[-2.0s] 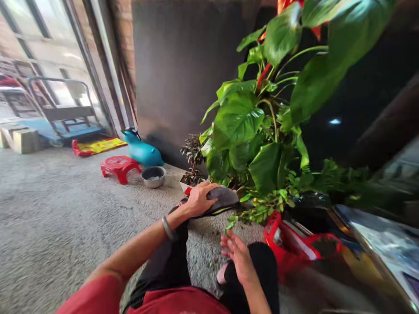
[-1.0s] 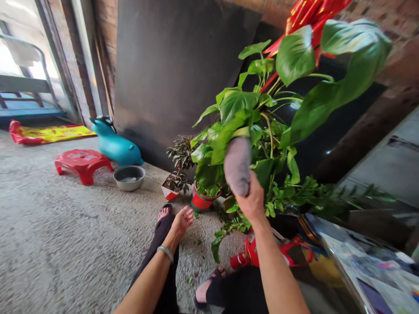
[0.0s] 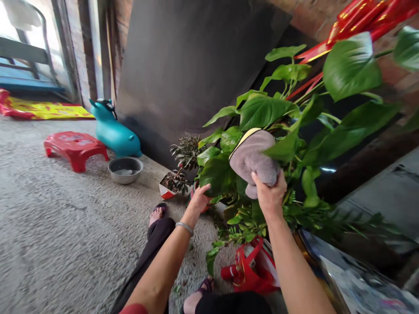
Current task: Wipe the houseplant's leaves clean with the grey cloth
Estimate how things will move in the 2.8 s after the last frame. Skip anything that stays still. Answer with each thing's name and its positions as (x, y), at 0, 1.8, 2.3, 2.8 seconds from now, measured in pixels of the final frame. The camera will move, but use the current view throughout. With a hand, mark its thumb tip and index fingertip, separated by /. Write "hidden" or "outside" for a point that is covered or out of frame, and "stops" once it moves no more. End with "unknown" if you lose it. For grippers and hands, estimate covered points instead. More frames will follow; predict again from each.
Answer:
grey cloth with yellow trim: (254, 159) (221, 206) (232, 209) (250, 204)
left hand: (211, 184)/(210, 180) (213, 190)/(217, 195) (214, 195)/(215, 196) (216, 196)/(217, 196)
right hand: (252, 173)/(264, 168) (235, 221)/(230, 201) (234, 215)/(238, 209) (250, 211)/(252, 208)

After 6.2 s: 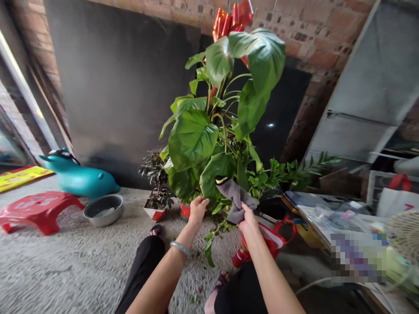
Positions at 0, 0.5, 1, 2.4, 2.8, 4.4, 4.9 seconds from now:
grey cloth with yellow trim: (234, 197) (268, 219) hidden (288, 176) (220, 219) hidden (265, 183)
left hand: (211, 198)/(207, 200) (211, 191)/(208, 184) (201, 181)/(196, 176) (208, 177)/(206, 180) (191, 172)/(187, 173) (206, 190)/(206, 190) (180, 166)/(178, 162)
right hand: (238, 200)/(240, 201) (282, 220)/(278, 218) unknown

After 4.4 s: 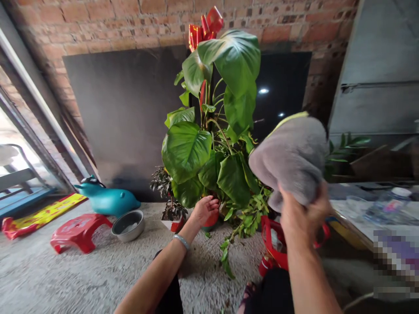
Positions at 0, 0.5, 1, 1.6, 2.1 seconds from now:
grey cloth with yellow trim: hidden (263, 183) (208, 224) (215, 221) (220, 245)
left hand: (212, 197)/(212, 197) (177, 178)/(176, 174) (188, 181)/(186, 184) (191, 194)/(190, 193) (213, 221)/(208, 218)

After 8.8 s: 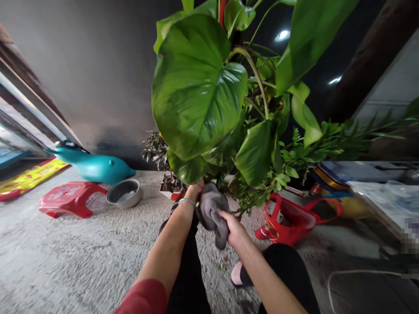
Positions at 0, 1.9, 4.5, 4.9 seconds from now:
grey cloth with yellow trim: hidden (258, 200) (225, 176) (214, 196)

